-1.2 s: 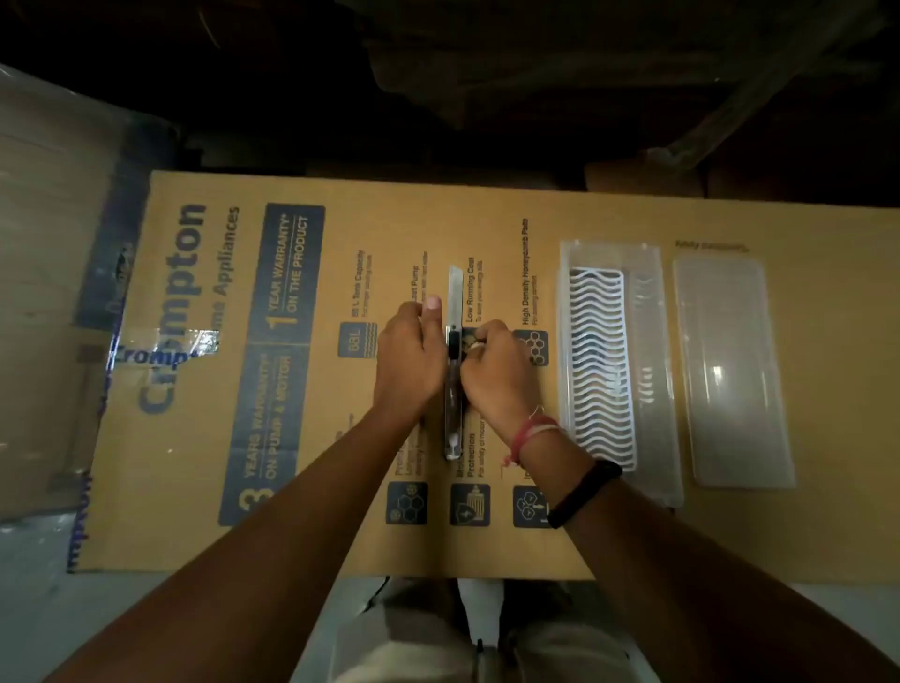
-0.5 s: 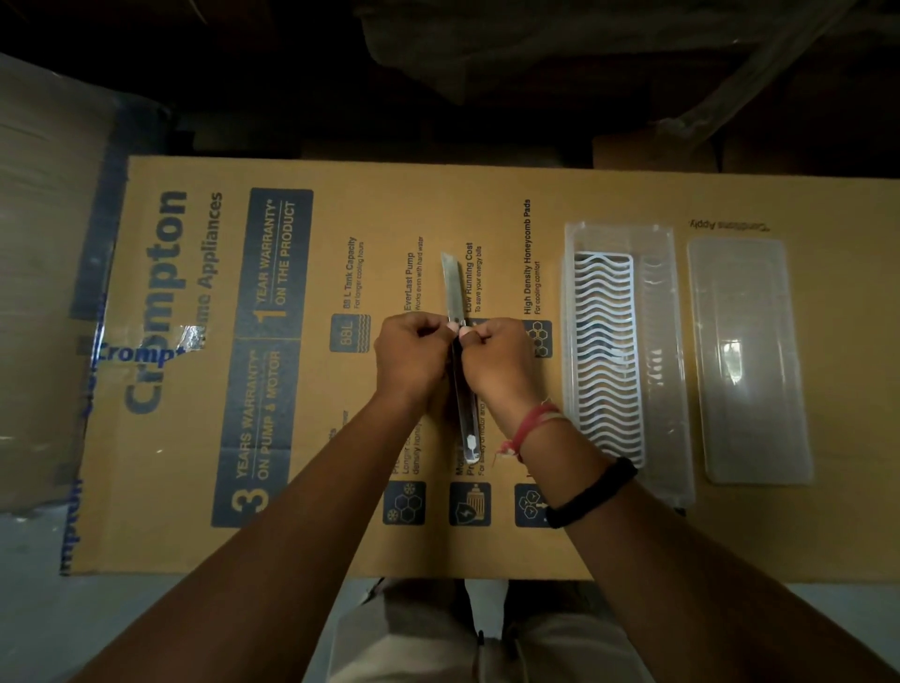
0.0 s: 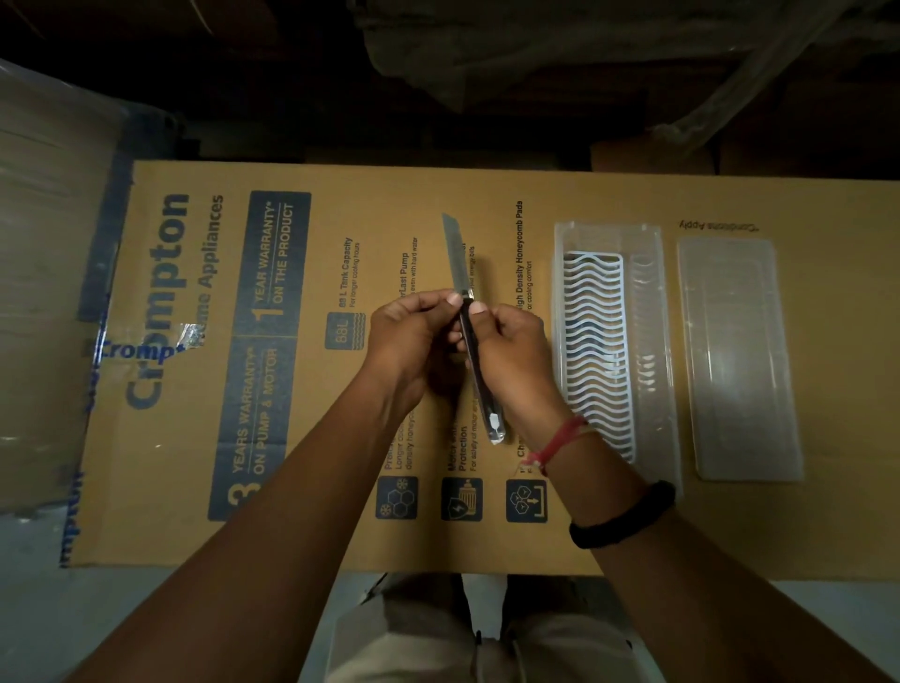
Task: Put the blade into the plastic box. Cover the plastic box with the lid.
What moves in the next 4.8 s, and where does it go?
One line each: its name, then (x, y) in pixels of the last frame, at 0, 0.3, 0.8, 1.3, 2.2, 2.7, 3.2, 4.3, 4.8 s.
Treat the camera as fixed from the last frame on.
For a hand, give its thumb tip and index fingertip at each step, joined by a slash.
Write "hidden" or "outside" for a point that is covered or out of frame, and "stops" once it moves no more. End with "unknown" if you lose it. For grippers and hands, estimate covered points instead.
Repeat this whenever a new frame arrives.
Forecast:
snap-off utility knife: (474, 335) (495, 326) (540, 325) (609, 337) (616, 347) (601, 342) (594, 348) (593, 358) (593, 358)
translucent plastic lid: (740, 358) (740, 358) (740, 358) (740, 358) (740, 358) (740, 358) (740, 358) (740, 358) (782, 344)
left hand: (460, 304)/(464, 305) (479, 274)/(483, 274) (531, 244)/(534, 250) (600, 258)/(606, 269) (633, 344)/(613, 328) (612, 315)/(604, 270) (590, 296)/(585, 264) (604, 296)/(594, 261) (597, 315)/(591, 294)
right hand: (475, 301)/(454, 328) (502, 307)/(485, 289) (562, 359)/(556, 321) (607, 385)/(608, 389) (624, 389)/(636, 383) (613, 367)/(609, 376) (607, 356)/(600, 353) (679, 381)/(747, 330) (726, 345)/(810, 291)

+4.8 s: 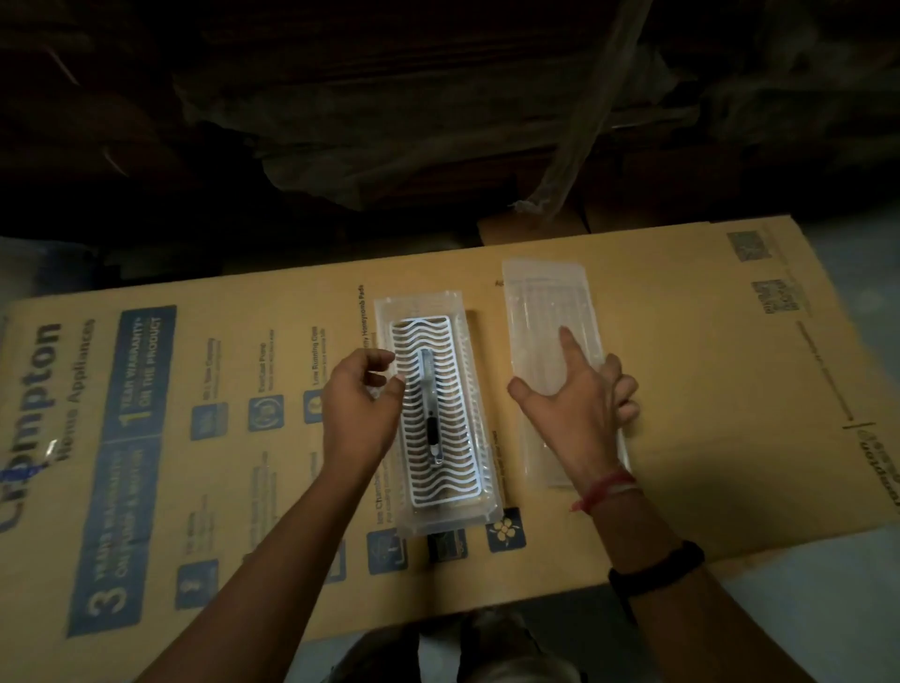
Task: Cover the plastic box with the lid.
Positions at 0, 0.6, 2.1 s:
translucent plastic lid: (562, 370) (438, 409) (436, 412)
left hand: (396, 373)/(392, 356) (376, 387)/(386, 420) (391, 437)/(390, 477)
right hand: (511, 379)/(568, 326) (380, 428)/(436, 366) (507, 430)/(503, 437)

